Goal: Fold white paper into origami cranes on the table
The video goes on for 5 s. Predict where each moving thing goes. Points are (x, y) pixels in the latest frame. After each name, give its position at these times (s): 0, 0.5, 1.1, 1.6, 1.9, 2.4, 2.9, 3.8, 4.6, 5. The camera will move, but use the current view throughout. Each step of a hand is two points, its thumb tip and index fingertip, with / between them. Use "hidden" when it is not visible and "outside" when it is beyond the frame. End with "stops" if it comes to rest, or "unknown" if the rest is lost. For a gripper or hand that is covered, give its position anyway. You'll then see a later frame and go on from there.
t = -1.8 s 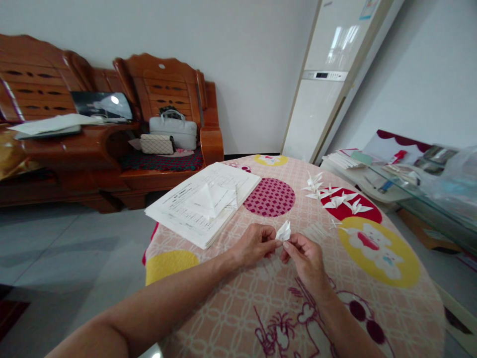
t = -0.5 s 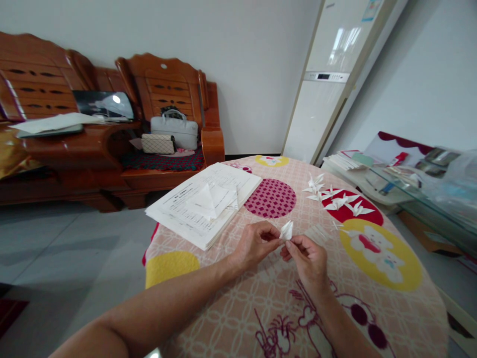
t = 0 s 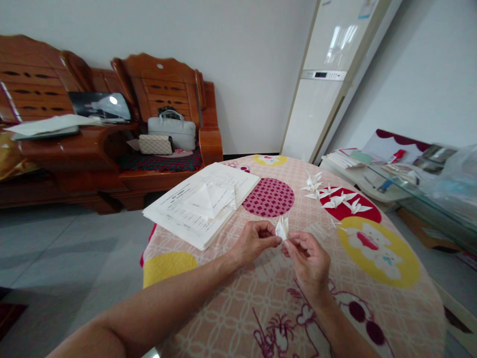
left hand: (283, 241)/(276, 240) (284, 241)/(277, 240) (282, 243)/(278, 243) (286, 247)/(282, 245) (284, 238)/(279, 242) (284, 239)/(281, 238) (284, 242)/(279, 237) (283, 241)/(281, 245) (286, 244)/(275, 254) (285, 240)/(275, 254)
right hand: (287, 242)/(290, 238) (291, 240)/(288, 238) (286, 243)/(287, 237) (283, 245)/(285, 241) (287, 243)/(291, 228) (288, 245)/(285, 246) (288, 245)/(284, 247) (287, 246)/(284, 246) (284, 242)/(282, 252) (280, 249)/(283, 253)

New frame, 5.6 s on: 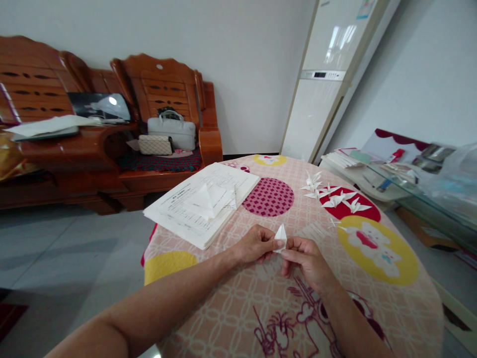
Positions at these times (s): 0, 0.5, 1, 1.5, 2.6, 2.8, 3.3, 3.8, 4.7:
left hand: (285, 242)/(273, 256) (284, 238)/(275, 253) (283, 240)/(275, 250) (284, 244)/(277, 252) (281, 234)/(274, 229) (281, 233)/(277, 230) (284, 242)/(278, 235) (283, 243)/(277, 235) (280, 233)/(277, 236)
right hand: (282, 250)/(282, 254) (283, 244)/(283, 256) (283, 243)/(283, 255) (286, 242)/(288, 257) (284, 244)/(284, 255) (283, 244)/(283, 254) (280, 245)/(277, 245) (281, 245)/(278, 243) (282, 242)/(279, 241)

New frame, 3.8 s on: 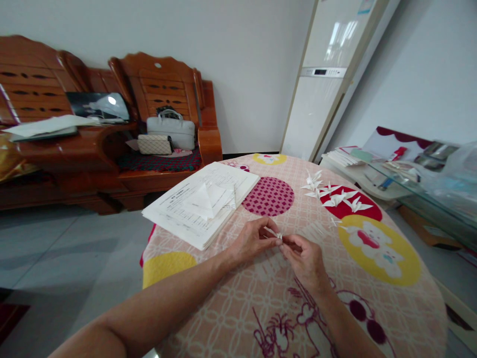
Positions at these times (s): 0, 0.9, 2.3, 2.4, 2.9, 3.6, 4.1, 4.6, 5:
white origami paper crane: (279, 237) (279, 239) (283, 238) (281, 238) (281, 236) (286, 234) (292, 231) (292, 235) (291, 237)
left hand: (283, 243)/(277, 235) (280, 233)/(276, 236) (279, 239)/(276, 236) (277, 240)/(275, 229) (277, 240)/(275, 243) (285, 236)/(281, 239) (290, 225)/(284, 234) (290, 230)/(285, 238) (290, 231)/(284, 240)
right hand: (281, 245)/(278, 243) (282, 242)/(279, 241) (288, 239)/(285, 240) (289, 239)/(285, 240) (288, 239)/(285, 240) (295, 234)/(289, 237) (303, 230)/(296, 233) (298, 231)/(294, 237) (295, 233)/(292, 246)

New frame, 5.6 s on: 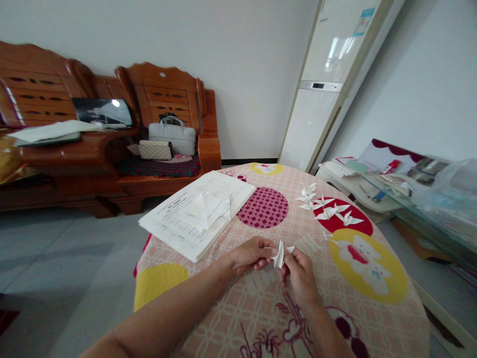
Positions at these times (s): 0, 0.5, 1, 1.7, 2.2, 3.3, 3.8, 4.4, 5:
white origami paper crane: (279, 256) (284, 250) (283, 246) (284, 251) stops
left hand: (282, 252)/(275, 259) (281, 245)/(277, 251) (278, 242)/(274, 247) (282, 247)/(278, 258) stops
right hand: (283, 249)/(280, 262) (290, 248)/(288, 257) (291, 247)/(290, 257) (290, 247)/(284, 263) (288, 247)/(282, 264) (290, 248)/(288, 264) (291, 247)/(290, 263) (286, 249)/(287, 264) (291, 248)/(291, 262)

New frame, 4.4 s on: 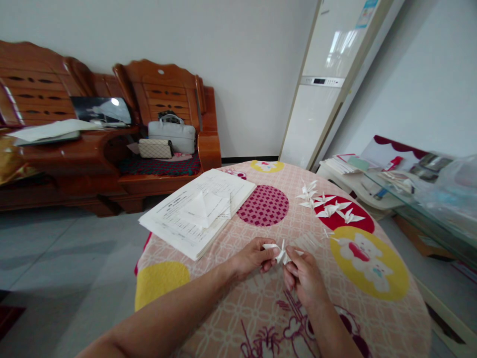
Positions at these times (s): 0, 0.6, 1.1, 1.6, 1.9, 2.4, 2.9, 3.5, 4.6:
left hand: (282, 250)/(276, 260) (281, 246)/(276, 256) (281, 244)/(280, 257) (281, 244)/(279, 256) (282, 246)/(278, 256) (281, 246)/(277, 254) (276, 244)/(272, 249) (277, 245)/(266, 257) (270, 232)/(269, 240)

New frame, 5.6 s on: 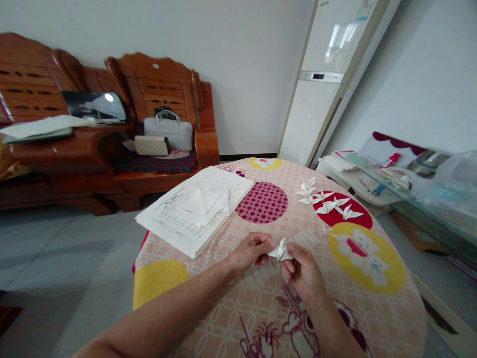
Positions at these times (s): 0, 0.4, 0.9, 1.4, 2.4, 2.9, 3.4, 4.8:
white origami paper crane: (281, 252) (284, 248) (285, 262) (282, 258) (286, 256) (285, 256) (287, 258) (293, 258)
left hand: (278, 244)/(272, 255) (280, 240)/(276, 257) (283, 257)/(277, 264) (280, 254)/(275, 264) (284, 252)/(280, 271) (283, 253)/(276, 264) (283, 256)/(276, 266) (280, 255)/(277, 268)
right hand: (288, 246)/(291, 259) (288, 243)/(289, 258) (286, 252)/(288, 266) (284, 252)/(287, 267) (288, 255)/(293, 271) (288, 251)/(291, 267) (289, 251)/(291, 270) (303, 253)/(306, 276)

